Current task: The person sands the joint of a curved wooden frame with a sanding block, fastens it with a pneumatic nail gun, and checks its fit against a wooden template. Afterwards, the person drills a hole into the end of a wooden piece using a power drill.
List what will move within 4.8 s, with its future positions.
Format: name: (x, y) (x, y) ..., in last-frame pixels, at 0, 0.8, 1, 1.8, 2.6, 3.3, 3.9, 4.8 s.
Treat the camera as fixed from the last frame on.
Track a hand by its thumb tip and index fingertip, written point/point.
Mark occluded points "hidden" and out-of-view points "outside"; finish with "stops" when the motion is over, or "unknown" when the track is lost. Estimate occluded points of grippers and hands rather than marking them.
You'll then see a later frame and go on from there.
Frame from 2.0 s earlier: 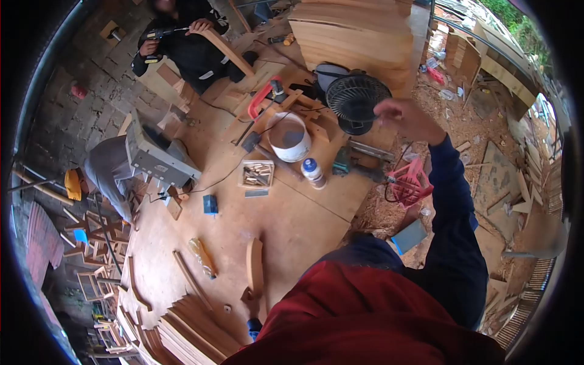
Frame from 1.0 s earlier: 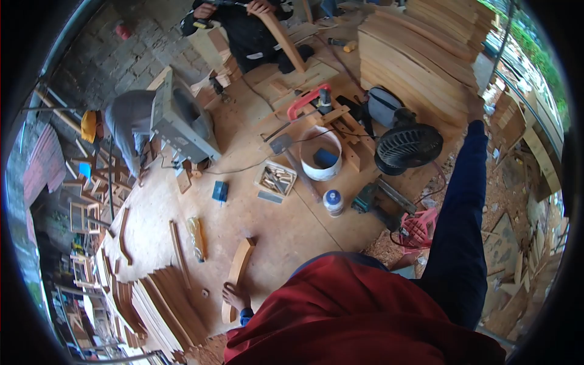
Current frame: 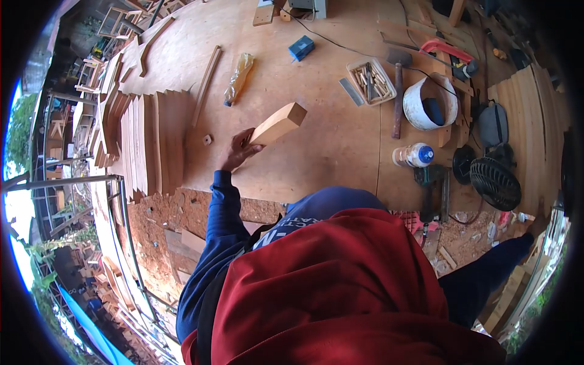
curved wooden rail: (266, 131) (247, 132) (242, 134) stops
tapered wooden leg with end hole: hidden hidden hidden (314, 88) (312, 116) (154, 140) (146, 132) (154, 138)
left hand: (263, 148)/(257, 132) (257, 138)/(247, 123) (249, 141)/(242, 127) (268, 189)/(276, 165) (307, 173)/(302, 107) (154, 132)/(131, 120) (125, 142)/(110, 140) unknown

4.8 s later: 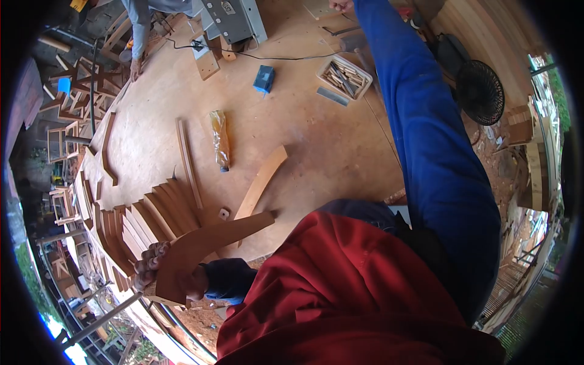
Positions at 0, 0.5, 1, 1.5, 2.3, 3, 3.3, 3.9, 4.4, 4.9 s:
tapered wooden leg with end hole: (201, 252) (204, 251) (182, 227) (164, 239) (209, 282) (212, 286) (232, 284) (358, 196) (383, 186) (409, 161)
black and yellow cordless drill: outside outside outside (303, 1) (343, 160) (360, 156) (337, 144) (471, 210) (484, 229) (493, 214)

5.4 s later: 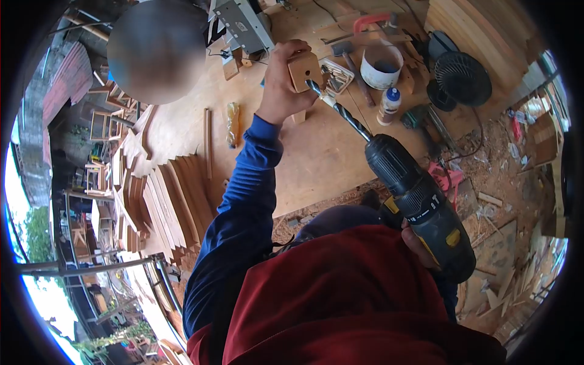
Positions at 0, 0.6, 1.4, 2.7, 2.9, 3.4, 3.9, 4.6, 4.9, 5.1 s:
tapered wooden leg with end hole: (304, 78) (271, 111) (272, 125) (257, 128) stops
black and yellow cordless drill: (423, 210) (384, 241) (366, 259) (364, 253) (366, 251) (364, 252) (364, 252) (350, 257) (345, 260) (345, 261)
left hand: (316, 79)/(301, 50) (254, 86)/(277, 86) (260, 107)/(279, 101) (245, 110)/(267, 103) stops
right hand: (400, 239)/(416, 208) (356, 263)/(366, 243) (345, 276)/(360, 258) (345, 263)/(355, 252) (344, 264)/(354, 252) (344, 265)/(353, 250) (344, 263)/(354, 247) (336, 273)/(345, 252) stops

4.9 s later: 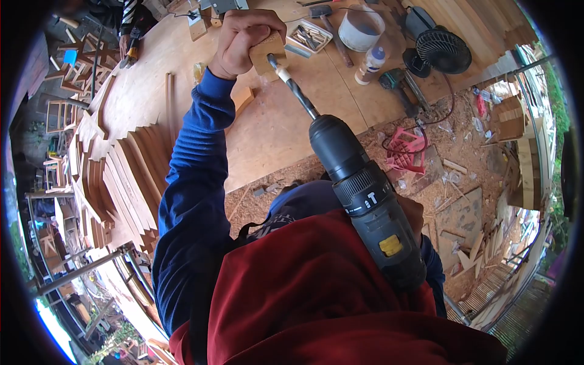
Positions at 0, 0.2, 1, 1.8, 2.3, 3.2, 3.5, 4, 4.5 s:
tapered wooden leg with end hole: (267, 57) (269, 57) (281, 61) (279, 66) (272, 66) (280, 69) (285, 64) (278, 56) (287, 69)
black and yellow cordless drill: (371, 203) (371, 205) (367, 209) (360, 213) (355, 214) (373, 215) (370, 225) (396, 206) (378, 217)
left hand: (260, 32)/(280, 33) (262, 33)/(281, 33) (272, 37)/(288, 33) (269, 44)/(284, 41) (260, 45)/(277, 41) (268, 47)/(285, 44) (267, 35)/(283, 32) (265, 31)/(283, 31) (276, 47)/(294, 42)
right hand: (361, 225)/(366, 194) (360, 227)/(365, 192) (360, 231)/(369, 194) (350, 236)/(361, 203) (346, 239)/(354, 208) (353, 241)/(360, 222) (357, 244)/(367, 232) (369, 231)/(377, 221) (358, 236)/(365, 224)

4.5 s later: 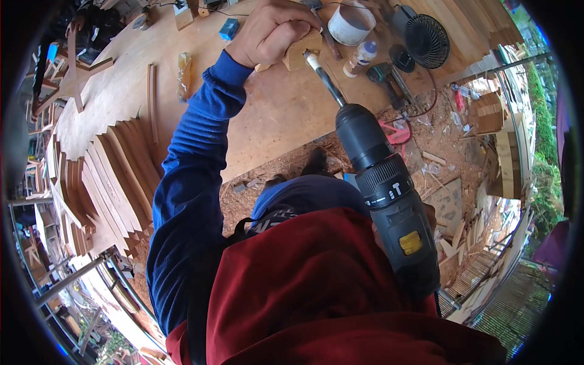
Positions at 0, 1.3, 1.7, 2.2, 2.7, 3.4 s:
tapered wooden leg with end hole: (302, 51) (303, 47) (293, 43) (229, 27) (200, 31) (196, 49)
black and yellow cordless drill: (391, 199) (367, 201) (366, 198) (441, 192) (369, 82) outside
left hand: (296, 28)/(310, 26) (291, 22)/(304, 21) (282, 16)/(295, 19) outside (128, 47)/(169, 31) (174, 91)/(171, 83)
right hand: (372, 219)/(378, 206) (354, 228)/(364, 209) (353, 227)/(362, 208) (408, 214)/(416, 187) (353, 99)/(356, 102) (267, 1)/outside

